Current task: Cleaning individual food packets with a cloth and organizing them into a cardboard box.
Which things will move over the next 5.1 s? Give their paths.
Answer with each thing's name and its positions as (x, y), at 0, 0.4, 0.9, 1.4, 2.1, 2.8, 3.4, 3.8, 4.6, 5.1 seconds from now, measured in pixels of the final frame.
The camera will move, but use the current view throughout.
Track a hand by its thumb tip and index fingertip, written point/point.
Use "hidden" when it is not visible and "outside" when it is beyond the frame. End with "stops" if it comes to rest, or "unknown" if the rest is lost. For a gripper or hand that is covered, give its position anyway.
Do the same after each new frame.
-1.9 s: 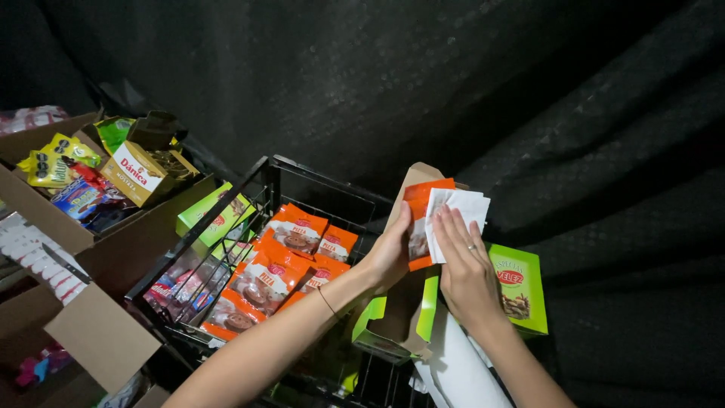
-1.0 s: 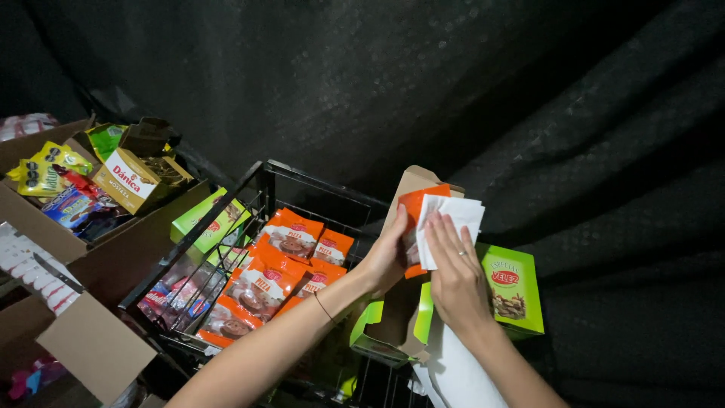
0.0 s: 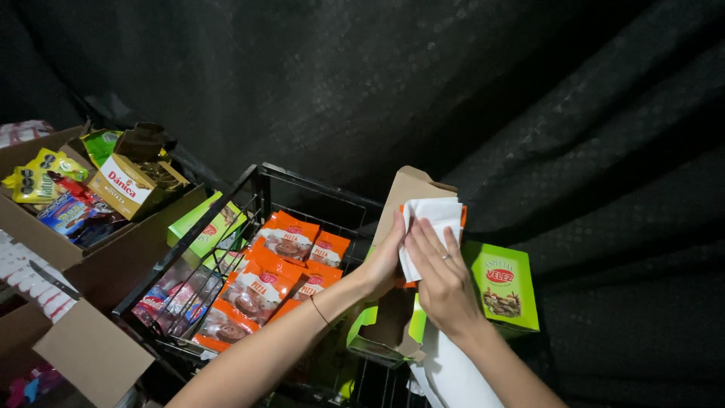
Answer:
folded white paper towel: (431, 229) (445, 217) (435, 227) (409, 246) (454, 251) (438, 277) (478, 236) (416, 255) (420, 251) (460, 228)
orange pizza seasoning packet: (428, 241) (419, 253) (411, 235) (406, 215) (425, 221) (421, 218) (402, 208) (403, 208) (398, 205) (402, 213)
left hand: (405, 208)/(429, 218) (422, 218)/(438, 213) (397, 212)/(412, 215) (381, 202)/(407, 195) (400, 203)/(411, 181) (435, 235)/(431, 226) (402, 201)/(404, 198) (398, 208)/(411, 207) (399, 199)/(406, 202) (403, 199)/(409, 202)
right hand: (434, 265)/(405, 234) (444, 257)/(421, 219) (437, 259)/(419, 227) (422, 283)/(386, 255) (451, 251)/(441, 246) (424, 244)/(435, 252) (473, 237)/(480, 235) (407, 276)/(392, 261) (416, 262)/(394, 255) (458, 248)/(439, 231)

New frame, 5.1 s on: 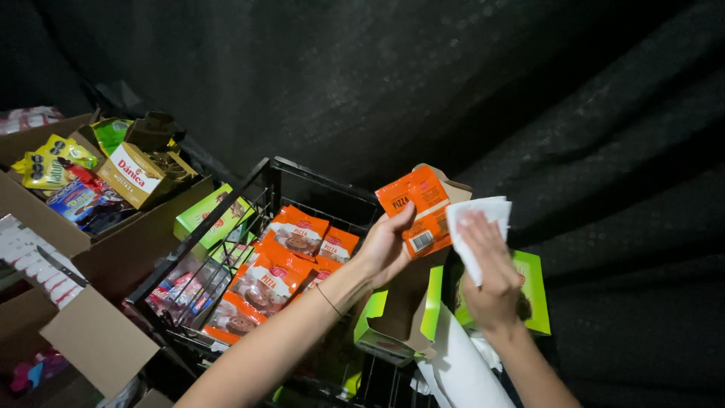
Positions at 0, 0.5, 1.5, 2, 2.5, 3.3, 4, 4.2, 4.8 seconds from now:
folded white paper towel: (476, 229) (459, 228) (448, 232) (463, 229) (442, 248) (483, 273) (419, 292) (429, 283) (421, 324)
orange pizza seasoning packet: (417, 212) (423, 222) (420, 244) (429, 232) (426, 230) (442, 274) (410, 317) (408, 314) (399, 317)
left hand: (418, 197)/(424, 200) (408, 195)/(439, 205) (411, 202)/(458, 223) (413, 207)/(444, 218) (421, 214)/(435, 192) (442, 218)/(435, 239) (415, 213)/(417, 206) stops
right hand: (473, 249)/(455, 231) (461, 258)/(435, 223) (445, 271)/(422, 229) (455, 264)/(445, 221) (432, 265)/(433, 237) (456, 252)/(462, 241) (413, 288)/(416, 287) (420, 282)/(418, 273) (415, 294)/(417, 301)

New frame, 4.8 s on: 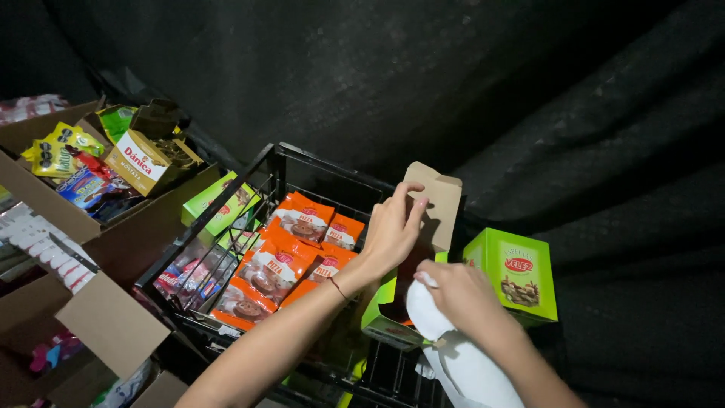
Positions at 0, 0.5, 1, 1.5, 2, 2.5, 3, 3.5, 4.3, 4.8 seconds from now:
folded white paper towel: (427, 308) (425, 302) (450, 258) (453, 251) (469, 236) (474, 231) (427, 249) (481, 219) (430, 228) (431, 228)
orange pizza seasoning packet: (275, 267) (275, 267) (275, 267) (290, 265) (381, 204) (417, 198) (414, 196) (416, 201) (421, 198) (428, 200)
left hand: (425, 201)/(424, 191) (425, 195)/(422, 185) (299, 239)/(289, 230) (282, 263)/(273, 254) (358, 183)/(353, 196) (421, 196)/(416, 190) (411, 191)/(420, 196) (409, 196)/(420, 200) (388, 179)/(440, 204) (392, 182)/(438, 203)
right hand: (421, 279)/(423, 285) (419, 271)/(405, 265) (458, 233)/(450, 225) (438, 246)/(454, 222) (472, 229)/(475, 224) (483, 238)/(469, 218) (423, 266)/(398, 252) (477, 233)/(459, 211) (448, 264)/(410, 226) (444, 257)/(404, 229)

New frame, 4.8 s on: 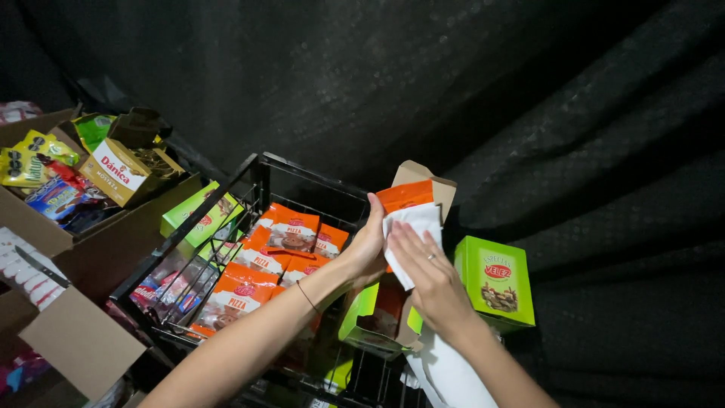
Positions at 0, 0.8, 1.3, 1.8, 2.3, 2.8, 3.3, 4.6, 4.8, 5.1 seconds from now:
folded white paper towel: (412, 238) (425, 229) (448, 222) (450, 233) (412, 242) (440, 253) (438, 273) (425, 243) (411, 255) (433, 240)
orange pizza seasoning packet: (407, 212) (428, 256) (414, 245) (413, 234) (402, 215) (418, 221) (410, 217) (393, 202) stops
left hand: (374, 193)/(419, 214) (417, 230)/(441, 234) (414, 213)/(441, 237) (396, 193)/(412, 210) (372, 191)/(420, 208) (410, 213)/(413, 178) (432, 234)/(423, 203) (397, 196)/(406, 200) stops
right hand: (426, 267)/(386, 240) (434, 269)/(401, 233) (454, 264)/(423, 214) (472, 258)/(447, 214) (410, 277)/(394, 240) (436, 254)/(431, 239) (431, 243)/(435, 250) (412, 260)/(395, 242) (401, 271)/(379, 256) (425, 257)/(402, 237)

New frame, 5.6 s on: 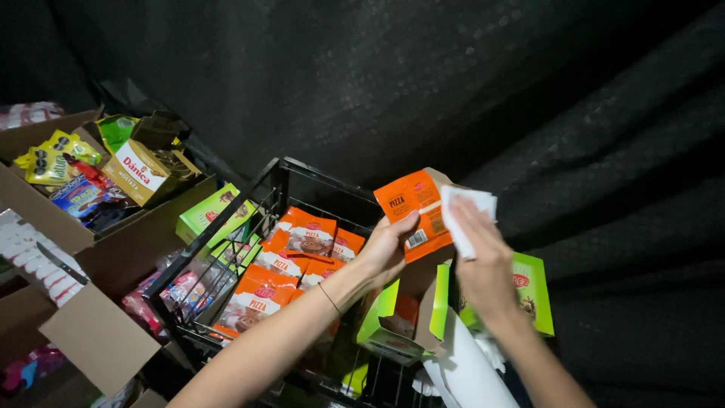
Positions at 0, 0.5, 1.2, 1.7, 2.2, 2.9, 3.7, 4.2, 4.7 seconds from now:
folded white paper towel: (467, 215) (437, 231) (472, 224) (447, 232) (458, 227) (472, 224) (458, 248) (477, 280) (478, 305)
orange pizza seasoning packet: (416, 215) (416, 208) (421, 222) (423, 244) (431, 250) (434, 233) (439, 249) (433, 245) (436, 279)
left hand: (421, 208)/(424, 205) (407, 194)/(449, 209) (417, 196)/(430, 200) (404, 197)/(459, 218) (430, 192)/(450, 212) (412, 199)/(440, 215) (439, 227)/(437, 215) (428, 207)/(423, 211) (413, 206)/(411, 196)
right hand: (467, 242)/(447, 209) (449, 261)/(410, 232) (478, 254)/(458, 215) (454, 262)/(421, 225) (468, 260)/(433, 217) (495, 256)/(471, 210) (455, 258)/(450, 229) (462, 250)/(458, 233) (445, 272)/(448, 248)

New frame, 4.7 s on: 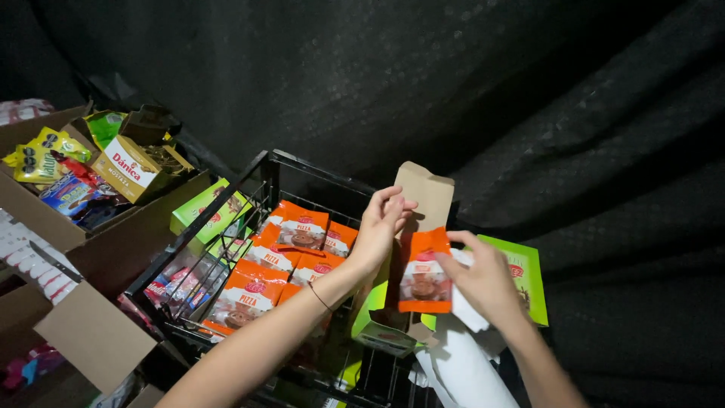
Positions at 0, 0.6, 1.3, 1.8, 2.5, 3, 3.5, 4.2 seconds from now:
folded white paper towel: (468, 297) (417, 314) (459, 252) (465, 250) (459, 254) (476, 227) (485, 215) (428, 239)
orange pizza seasoning packet: (426, 271) (400, 301) stops
orange pizza seasoning packet: (302, 229) (302, 229) (302, 229) (315, 229) (318, 229) (423, 184) (454, 191) (447, 178)
left hand: (401, 198)/(399, 187) (404, 203)/(405, 191) (372, 187)/(365, 179) (303, 223)/(292, 198) (301, 226)/(295, 210) (378, 166)/(367, 160) (421, 185)/(406, 183) (411, 191)/(416, 200)
right hand: (434, 264)/(437, 240) (403, 290)/(403, 271) (458, 226)/(458, 219) (465, 223)/(463, 218) (456, 228)/(455, 223) (485, 225)/(485, 201) (489, 212)/(488, 207) (424, 255)/(409, 245)

